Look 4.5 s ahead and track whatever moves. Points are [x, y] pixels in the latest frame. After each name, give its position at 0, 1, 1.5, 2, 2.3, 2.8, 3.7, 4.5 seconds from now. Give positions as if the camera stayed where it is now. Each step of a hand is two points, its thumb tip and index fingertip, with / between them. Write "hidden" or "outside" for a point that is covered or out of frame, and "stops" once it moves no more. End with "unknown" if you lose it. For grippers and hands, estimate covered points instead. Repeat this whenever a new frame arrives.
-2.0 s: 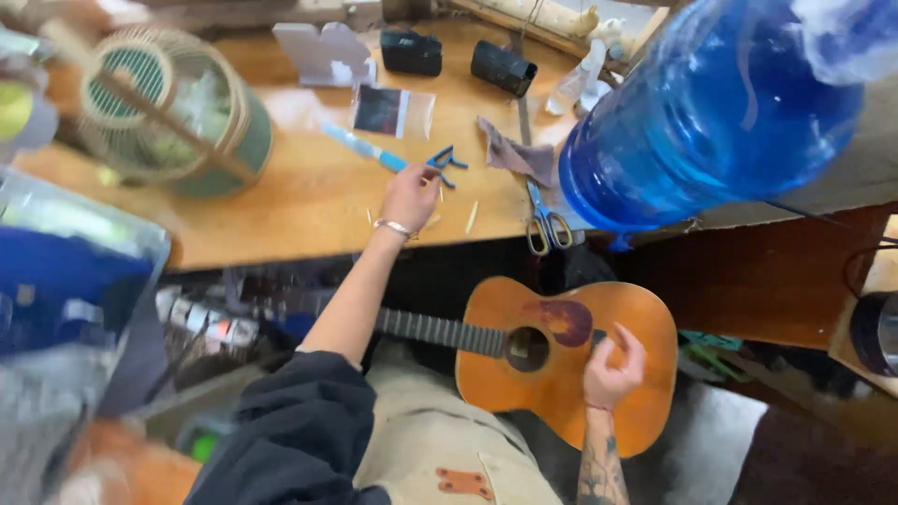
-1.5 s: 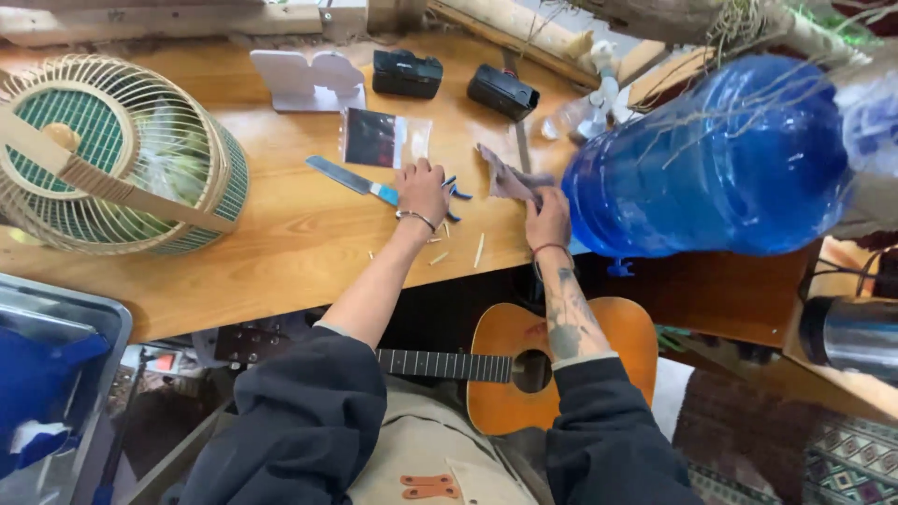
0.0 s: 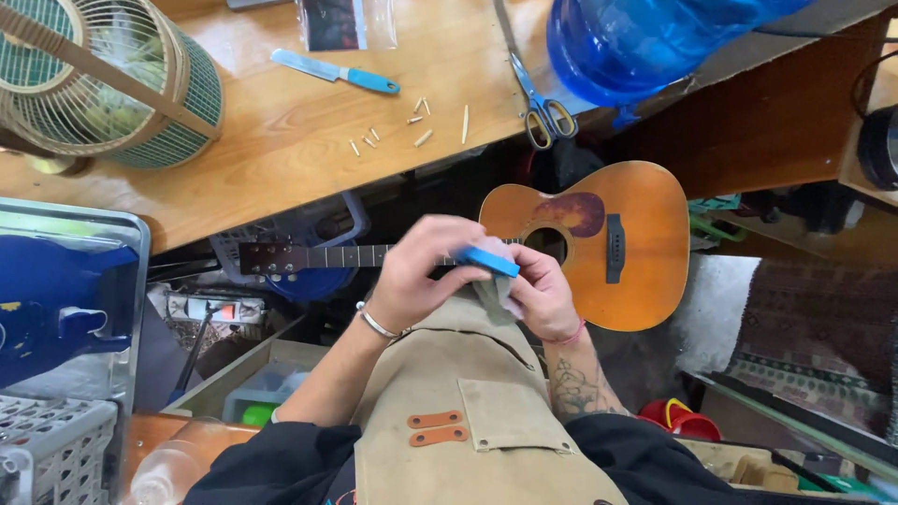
blue guitar capo: [487, 261] [495, 258] [519, 268] [530, 293] [534, 296] [504, 279] [516, 273] [539, 290]
pink-grey cleaning cloth: [497, 286] [494, 281] [519, 245] [520, 259] [527, 264] [564, 296] [528, 245] [548, 256]
left hand: [487, 268]/[481, 237] [475, 258]/[487, 259] [496, 262]/[510, 250] [506, 281]/[522, 272] [510, 286]/[524, 276] [481, 269]/[497, 260] [505, 278]/[517, 268] [503, 287]/[511, 291]
right hand: [496, 269]/[495, 271] [523, 266]/[510, 263] [518, 268]/[514, 260] [523, 309]/[521, 295] [542, 326]/[534, 291] [563, 306]/[530, 283] [530, 273]/[536, 257] [561, 289]/[570, 280]

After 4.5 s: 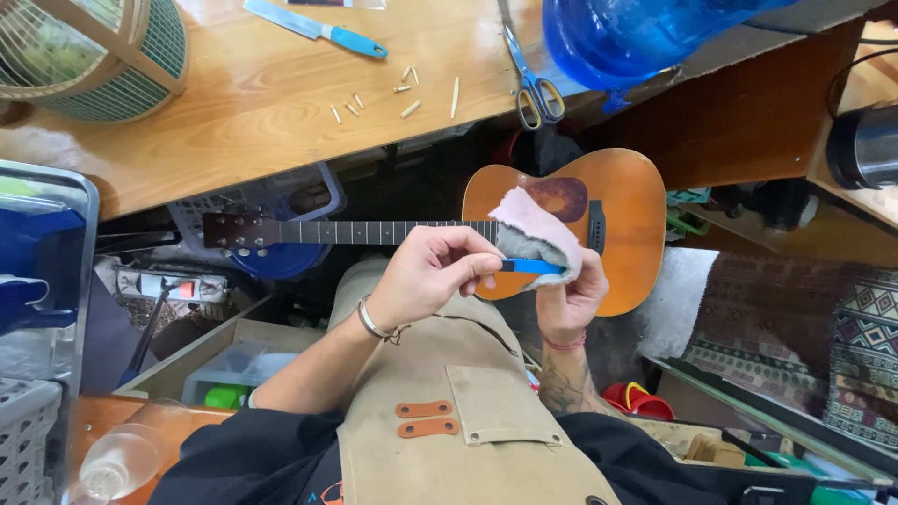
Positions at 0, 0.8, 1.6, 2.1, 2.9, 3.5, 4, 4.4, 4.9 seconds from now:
blue guitar capo: [530, 267] [518, 234] [496, 230] [520, 214] [539, 214] [542, 223] [553, 243] [552, 248] [541, 261]
pink-grey cleaning cloth: [537, 234] [584, 210] [523, 206] [538, 262] [554, 255] [521, 236] [522, 254] [520, 256] [507, 269]
left hand: [498, 262]/[506, 266] [489, 240]/[498, 246] [491, 222]/[499, 225] [484, 218]/[496, 219] [509, 257]/[524, 252] [500, 259]/[522, 255] [510, 268]/[526, 281] [508, 274]/[525, 284] [484, 279]/[511, 292]
right hand: [551, 268]/[559, 259] [613, 247]/[611, 241] [549, 257]/[548, 227] [583, 261]/[571, 251] [585, 259]/[566, 238] [564, 245]/[560, 224] [574, 275]/[529, 228] [571, 277]/[569, 255] [548, 290]/[547, 265]

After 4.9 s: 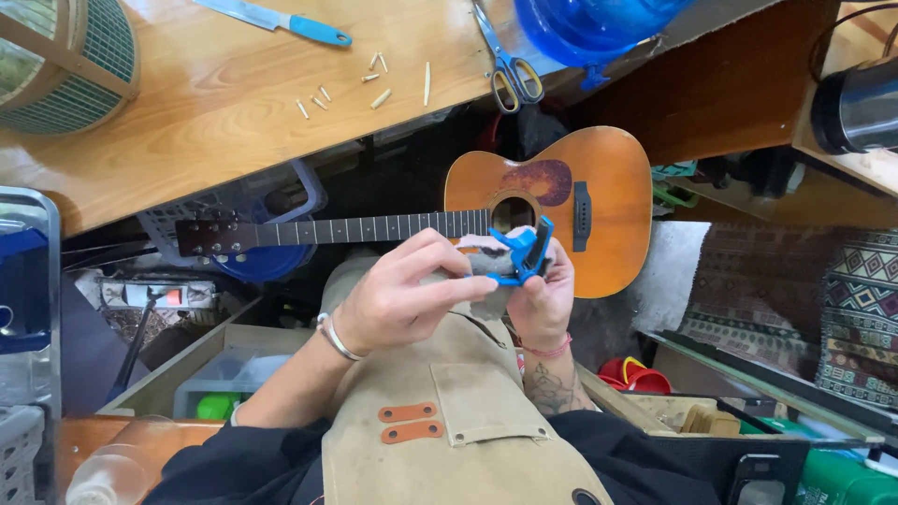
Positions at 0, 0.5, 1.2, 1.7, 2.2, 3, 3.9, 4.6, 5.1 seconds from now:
blue guitar capo: [523, 252] [485, 271] [486, 282] [493, 272] [505, 269] [475, 259] [477, 262] [361, 162] [238, 112]
pink-grey cleaning cloth: [491, 261] [469, 299] [513, 258] [536, 240] [539, 234] [524, 263] [506, 266] [466, 226] [439, 217]
left hand: [462, 278]/[492, 289] [473, 365]/[493, 240] [492, 367]/[497, 290] [512, 332]/[515, 284] [518, 320]/[535, 284] [502, 330]/[490, 239] [451, 310]/[480, 232] [364, 186]/[341, 134] [266, 129]/[215, 112]
right hand: [534, 280]/[532, 254] [507, 284]/[490, 254] [526, 269]/[510, 259] [498, 331]/[501, 277] [500, 292]/[505, 273] [533, 259]/[521, 251] [499, 267]/[487, 244] [488, 229]/[487, 238] [454, 228]/[449, 228]

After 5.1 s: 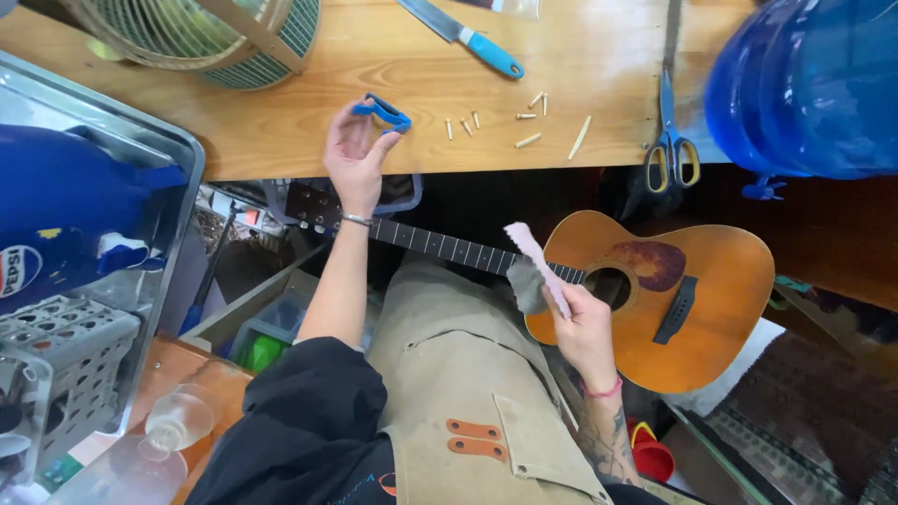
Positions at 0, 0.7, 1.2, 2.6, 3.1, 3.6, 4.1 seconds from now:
pink-grey cleaning cloth: [535, 274] [546, 286] [557, 302] [648, 402] [631, 384] [637, 370] [682, 492]
cream bridge pin: [449, 129] [449, 125] [471, 151] [679, 452] [680, 452] [672, 431] outside
left hand: [401, 132]/[360, 103] [450, 127]/[443, 114] [463, 145]/[450, 145] [642, 406]/[641, 402] [643, 412]/[650, 409] [640, 410]/[647, 395] outside
right hand: [546, 291]/[541, 287] [557, 301]/[554, 306] [572, 311]/[565, 316] [653, 421]/[647, 421] [662, 403]/[666, 389] [636, 414]/[626, 392] outside

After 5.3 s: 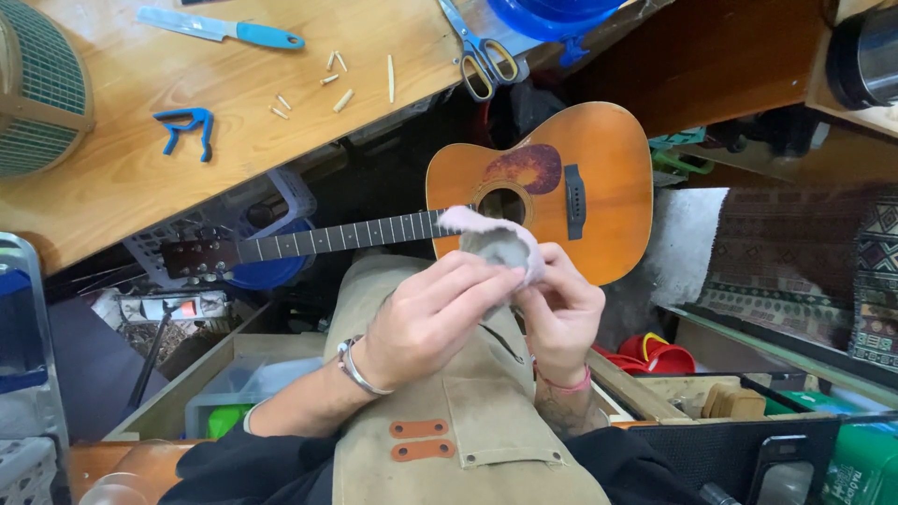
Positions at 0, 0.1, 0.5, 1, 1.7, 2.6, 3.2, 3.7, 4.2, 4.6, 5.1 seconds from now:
pink-grey cleaning cloth: [495, 243] [505, 245] [498, 253] [506, 248] [486, 213] [505, 249] [510, 250] [509, 252] [514, 266] [517, 263] [525, 269]
cream bridge pin: hidden hidden hidden hidden hidden [513, 265] [524, 268] [530, 283] [537, 299] [546, 303] [535, 306]
left hand: [497, 292]/[524, 283] [493, 285]/[519, 275] [485, 279]/[495, 275] [482, 264]/[509, 263] [434, 220]/[428, 221] [501, 263]/[508, 274] [512, 262]/[520, 272] [506, 289]/[527, 286] [526, 292]/[534, 300] [527, 304]/[540, 304] [518, 297]/[531, 306]
right hand: [506, 278]/[510, 280] [509, 271]/[512, 271] [503, 270]/[506, 275] [526, 252]/[515, 265] [505, 235]/[493, 238] [525, 252]/[510, 250] [524, 278]/[514, 244] [508, 273]/[522, 267] [512, 292]/[528, 289] [515, 301]/[533, 282] [519, 310]/[535, 313]

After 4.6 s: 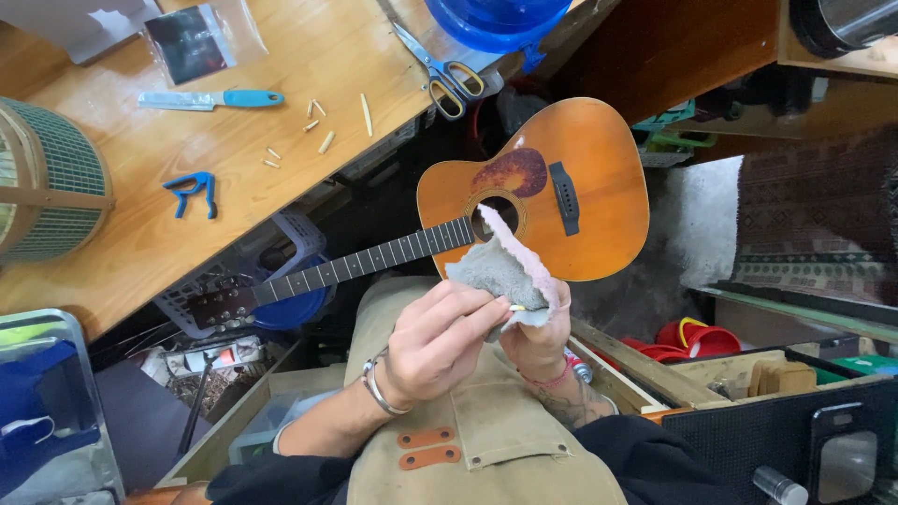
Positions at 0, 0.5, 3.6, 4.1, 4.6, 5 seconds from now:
pink-grey cleaning cloth: [505, 271] [507, 275] hidden hidden [397, 244] [415, 234]
cream bridge pin: [515, 307] [507, 312] hidden hidden hidden [274, 219]
left hand: [496, 311]/[511, 309] [490, 305]/[504, 312] [431, 254]/[433, 257] [382, 239]/[387, 249] [387, 265]/[398, 250] [276, 224]/[278, 219]
right hand: [508, 308]/[525, 287] [506, 317]/[526, 317] unknown

